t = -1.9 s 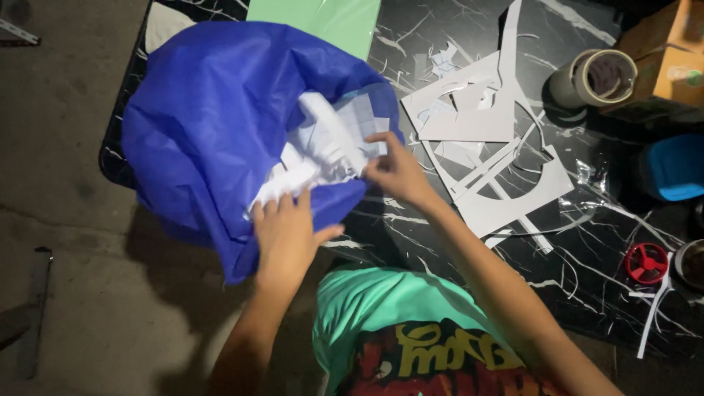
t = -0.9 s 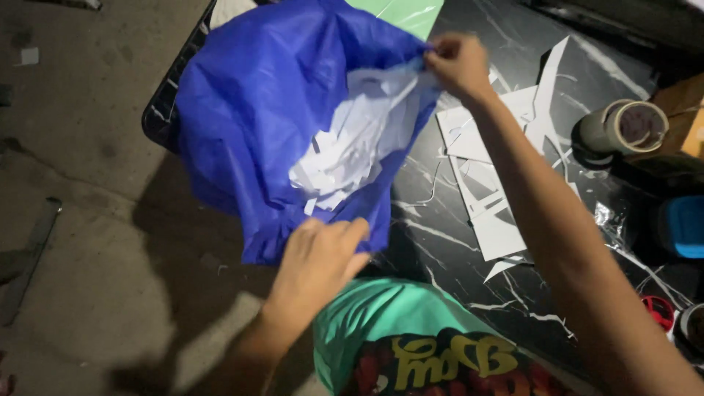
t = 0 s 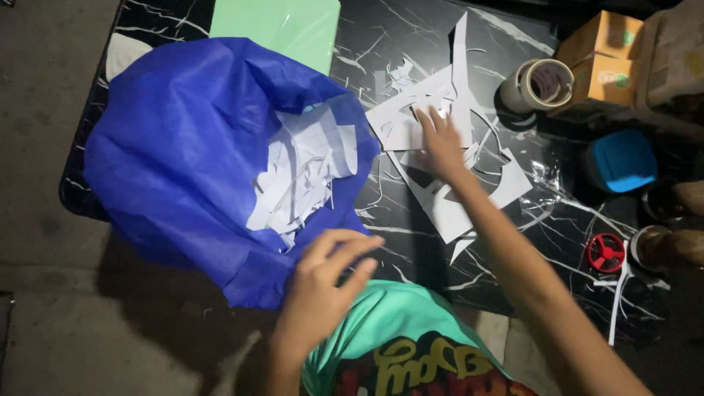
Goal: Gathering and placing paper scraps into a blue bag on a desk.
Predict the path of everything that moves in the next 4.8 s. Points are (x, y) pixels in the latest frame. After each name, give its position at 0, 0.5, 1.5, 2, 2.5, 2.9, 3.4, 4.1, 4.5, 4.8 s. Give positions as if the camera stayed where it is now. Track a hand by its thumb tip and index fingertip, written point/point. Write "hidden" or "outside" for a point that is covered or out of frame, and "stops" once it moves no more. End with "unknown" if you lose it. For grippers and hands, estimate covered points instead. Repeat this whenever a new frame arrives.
L-shaped white cardboard offcut: (445, 116) (496, 107) (429, 196) (393, 192) (392, 184) (391, 180) (414, 167) (397, 177) (375, 166) (443, 192)
left hand: (366, 258)/(370, 235) (404, 238)/(412, 222) (411, 161)/(417, 154) (406, 196)/(387, 159) (404, 193)/(396, 176) (402, 186)/(394, 174) (423, 180)/(415, 165) (406, 186)/(403, 165) (385, 165)/(387, 147) (460, 199)/(471, 172)
right hand: (421, 152)/(419, 111) (508, 121)/(502, 121) (505, 201)/(496, 188) (453, 217)/(460, 215) (431, 208)/(434, 207) (428, 202)/(437, 202) (445, 194)/(456, 192) (451, 208)/(446, 208) (421, 205)/(413, 203) (446, 152)/(391, 134)

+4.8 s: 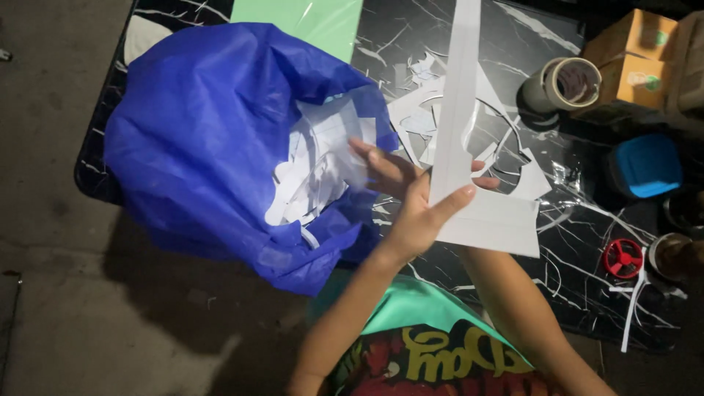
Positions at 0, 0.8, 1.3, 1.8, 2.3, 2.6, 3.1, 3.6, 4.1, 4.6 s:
L-shaped white cardboard offcut: (453, 181) (405, 127) (406, 132) (406, 133) (406, 133) (389, 123) (381, 113) (410, 127) (411, 129) (433, 129)
left hand: (470, 190)/(482, 165) (425, 156)/(408, 154) (427, 160)/(412, 153) (412, 143)/(407, 153) (402, 147)/(412, 165) (382, 139)/(395, 161) (394, 161)/(392, 151) (396, 176)/(397, 177) (391, 170)/(395, 168) (405, 175)/(409, 176)
right hand: (457, 144)/(402, 126) (428, 164)/(433, 160) (429, 168)/(438, 166) (430, 169)/(429, 165) (431, 174)/(421, 169) (429, 177)/(415, 169) (385, 162)/(372, 161) (394, 144)/(386, 127) (390, 151)/(387, 137) (418, 138)/(406, 140)

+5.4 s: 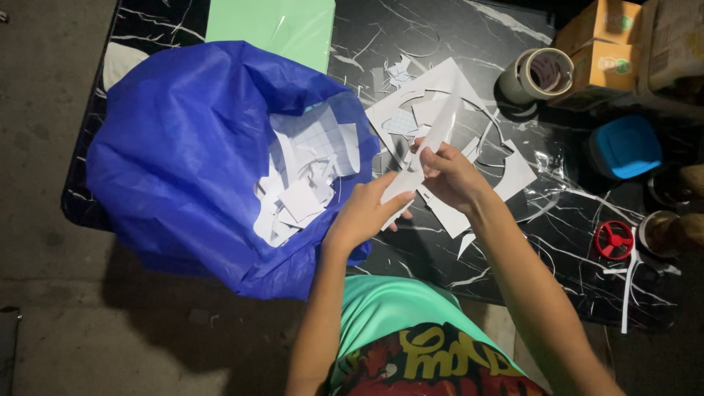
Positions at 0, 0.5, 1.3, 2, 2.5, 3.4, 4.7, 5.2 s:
L-shaped white cardboard offcut: (424, 154) (413, 171) (352, 168) (382, 185) (345, 167) (294, 159) hidden hidden
narrow white cardboard strip: (472, 154) (472, 154) (472, 154) (472, 154) (472, 154) (472, 154) (468, 170) (455, 180)
left hand: (414, 199)/(414, 181) (401, 185)/(416, 186) (365, 175)/(352, 145) (386, 177)/(393, 166) (355, 176)/(358, 167) (312, 174)/(289, 158) (388, 226)/(371, 189) (415, 206)/(410, 179)
right hand: (426, 150)/(413, 149) (438, 145)/(432, 141) (375, 192)/(368, 201) (399, 175)/(388, 192) (384, 176)/(379, 204) (415, 153)/(408, 139) (432, 215)/(449, 182) (452, 194)/(458, 175)

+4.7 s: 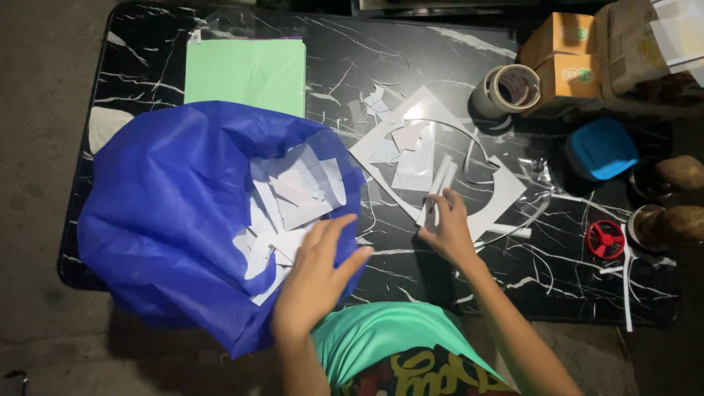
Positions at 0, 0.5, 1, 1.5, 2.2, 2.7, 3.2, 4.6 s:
narrow white cardboard strip: (444, 185) (434, 196) (317, 184) (276, 191) (296, 205) (231, 191) stops
second narrow white cardboard strip: (438, 180) (438, 180) (438, 180) (438, 180) (438, 180) (423, 162) (382, 179) (359, 210)
left hand: (368, 250)/(349, 215) (396, 226)/(390, 200) (322, 184)/(318, 175) (265, 187)/(261, 180) (277, 196)/(286, 177) (283, 193)/(204, 193) (388, 194)/(374, 159) (330, 200)/(337, 199)
right hand: (419, 229)/(432, 196) (435, 208)/(439, 189) (329, 206)/(323, 192) (307, 211)/(306, 198) (314, 209)/(305, 213) (414, 189)/(427, 176) (391, 209)/(382, 211) (372, 218)/(369, 241)

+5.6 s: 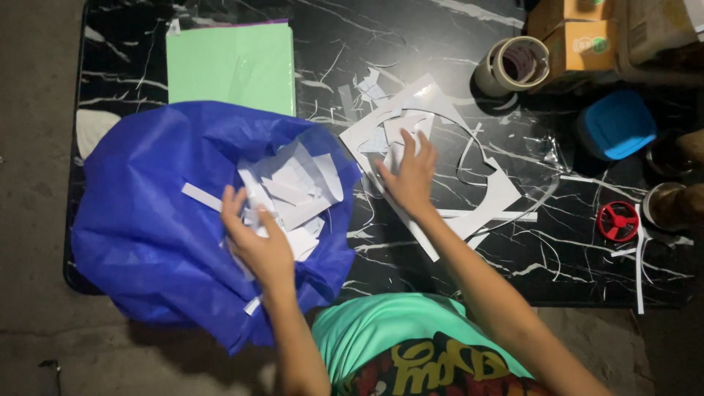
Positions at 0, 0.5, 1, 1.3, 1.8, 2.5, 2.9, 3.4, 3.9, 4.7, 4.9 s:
white cardboard with round cutout: (429, 165) (429, 165) (429, 165) (429, 165) (429, 165) (429, 165) (429, 165) (429, 165) (453, 148) (460, 152) (427, 161)
glossy grid-backed paper scrap: (407, 143) (431, 148) (341, 198) (351, 202) (309, 221) (269, 207) (271, 194) (266, 219) stops
left hand: (259, 209)/(227, 188) (330, 198)/(324, 179) (347, 190)/(338, 176) (358, 188)/(349, 185) (317, 202)/(314, 202) (295, 191)/(288, 191) (311, 183)/(302, 185) (255, 207)/(177, 204) (366, 209)/(346, 176) (400, 194)/(384, 158) (387, 191)/(367, 158)
right hand: (378, 159)/(401, 131) (443, 160)/(443, 142) (371, 186)/(366, 168) (370, 168)/(366, 162) (323, 174)/(319, 187) (305, 190)/(305, 179) (311, 176)/(313, 171) (355, 173)/(372, 149) (448, 166)/(458, 147) (530, 164)/(512, 158) (474, 208)/(474, 187)

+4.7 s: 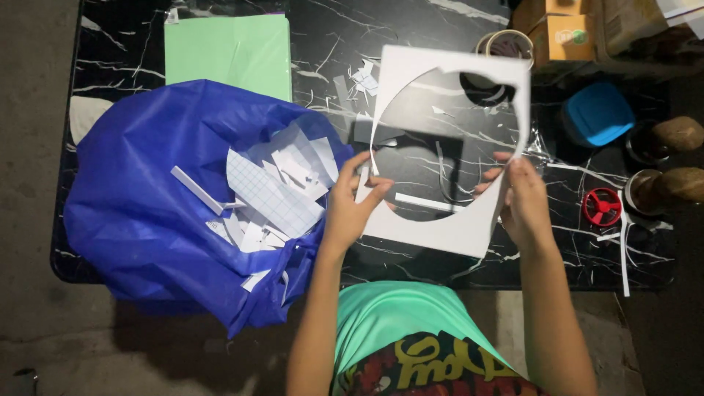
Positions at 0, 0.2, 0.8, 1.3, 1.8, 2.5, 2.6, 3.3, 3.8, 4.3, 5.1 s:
white cardboard with round cutout: (445, 148) (415, 159) (417, 120) (432, 105) (400, 123) (398, 130) (398, 130) (444, 128) (485, 149) (471, 112) (433, 101)
white cardboard corner piece: hidden hidden hidden hidden (362, 189) (286, 216) (272, 213) stops
left hand: (389, 188)/(373, 154) (376, 186)/(357, 155) (376, 188)/(369, 174) (375, 187)/(372, 174) (354, 175)/(362, 181) (262, 222)/(263, 195) (271, 243)/(264, 209) (393, 180)/(369, 131) (478, 166)/(504, 144) (449, 124)/(462, 95) (420, 112)/(424, 92)
right hand: (512, 159)/(496, 155) (461, 203)/(461, 185) (431, 188)/(452, 162) (421, 191)/(440, 179) (432, 184)/(456, 166) (427, 189)/(467, 157) (425, 194)/(467, 155) (493, 181)/(495, 169) (538, 162)/(540, 147) (504, 103)/(511, 96) (436, 86)/(440, 83)

